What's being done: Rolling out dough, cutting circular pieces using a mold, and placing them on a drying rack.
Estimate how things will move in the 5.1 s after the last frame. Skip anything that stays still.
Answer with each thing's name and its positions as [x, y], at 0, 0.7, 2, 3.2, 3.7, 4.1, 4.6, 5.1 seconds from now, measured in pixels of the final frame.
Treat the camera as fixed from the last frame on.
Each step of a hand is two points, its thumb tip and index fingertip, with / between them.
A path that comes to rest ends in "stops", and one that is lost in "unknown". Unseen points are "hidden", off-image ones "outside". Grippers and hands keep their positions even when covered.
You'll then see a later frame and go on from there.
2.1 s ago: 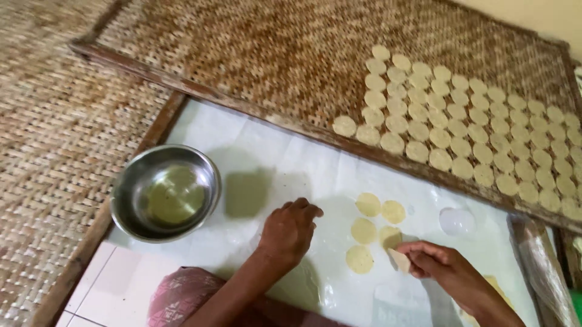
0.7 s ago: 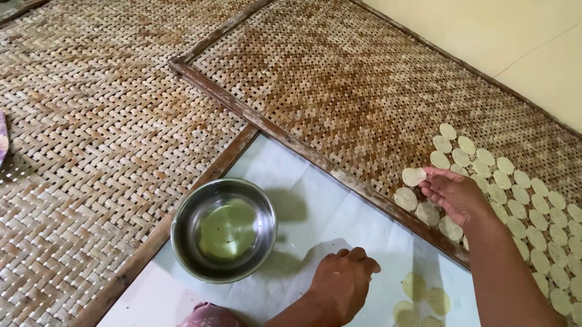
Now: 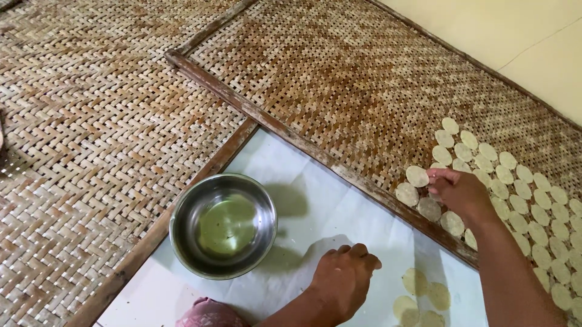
round dough disc: [432, 320] [432, 320] [432, 320] [432, 320] [432, 320] [432, 320] [441, 320] [450, 321]
small thin stick: hidden [441, 168] hidden [437, 168] [462, 199] [468, 235] [475, 277] [482, 318]
right hand: [435, 180]/[428, 175] [429, 178]/[434, 167] [430, 180]/[432, 167] [436, 177]/[433, 163] [452, 199]/[450, 185] [434, 323]/[450, 316] outside/[438, 309] [473, 323]/[462, 314]

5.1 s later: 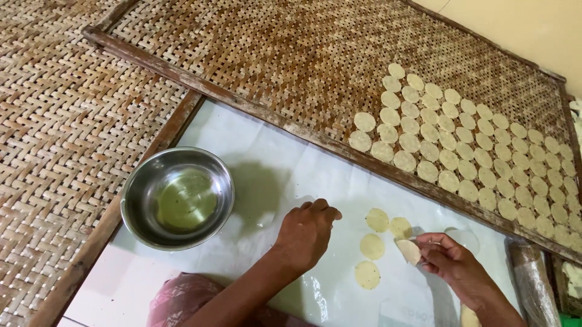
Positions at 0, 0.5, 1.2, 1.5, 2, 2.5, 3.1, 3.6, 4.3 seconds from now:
round dough disc: [408, 252] [423, 204] [356, 104] [368, 108] [372, 109] [371, 108] [369, 103] stops
small thin stick: [434, 243] [409, 181] [376, 100] [390, 104] [393, 104] [387, 101] hidden hidden [409, 217]
right hand: [427, 249]/[419, 244] [447, 197]/[435, 194] [371, 103]/[371, 94] [385, 108]/[385, 99] [388, 109]/[387, 100] [390, 115]/[385, 99] [408, 175]/[407, 167] [389, 234]/[401, 219] [397, 231]/[403, 216]

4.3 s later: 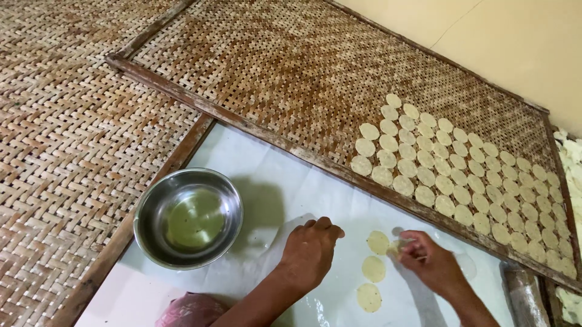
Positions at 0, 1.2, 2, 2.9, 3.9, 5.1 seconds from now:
round dough disc: [396, 248] [414, 163] [364, 113] [372, 118] stops
round dough disc: [378, 243] [378, 243] [378, 243] [378, 243] [378, 243] [380, 99]
small thin stick: [408, 241] hidden [386, 112] hidden hidden hidden
left hand: [322, 248]/[337, 235] [323, 252]/[338, 237] [341, 259]/[339, 255] [342, 259]/[338, 253] [319, 257]/[336, 237] unknown
right hand: [397, 256]/[402, 239] [434, 160]/[431, 158] [377, 116]/[379, 112] [385, 122]/[382, 122] [383, 235]/[386, 233] [395, 97]/[393, 93]

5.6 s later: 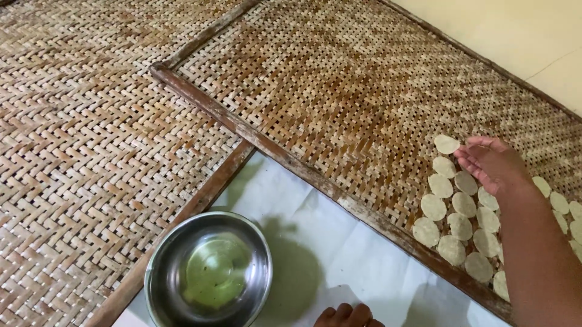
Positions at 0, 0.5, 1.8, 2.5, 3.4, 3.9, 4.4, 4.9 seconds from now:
small thin stick: [471, 146] [475, 150] [468, 138] [473, 148] [475, 144] [473, 151] [481, 153] hidden
right hand: [471, 147]/[470, 141] [467, 155]/[468, 146] [464, 148]/[460, 138] [467, 156]/[466, 149] [465, 155]/[471, 146] [465, 153]/[469, 152] [468, 157]/[476, 148] outside

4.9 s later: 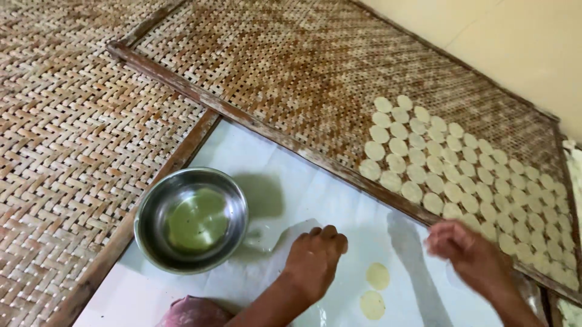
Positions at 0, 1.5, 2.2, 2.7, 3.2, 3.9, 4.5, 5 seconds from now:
right hand: [433, 239]/[433, 236] [409, 270]/[398, 276] [518, 316]/[507, 309] outside outside [377, 289]/[384, 274] [370, 288]/[380, 272] [381, 280]/[382, 262]

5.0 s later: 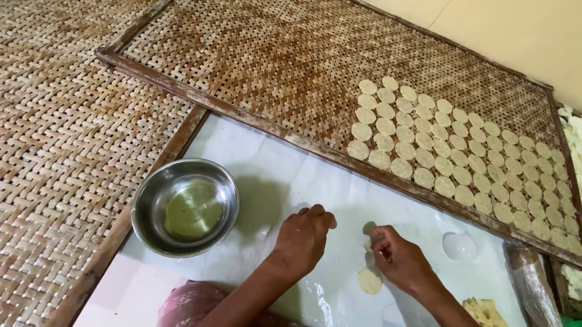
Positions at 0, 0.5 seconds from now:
right hand: [374, 254]/[373, 237] [397, 242]/[387, 234]

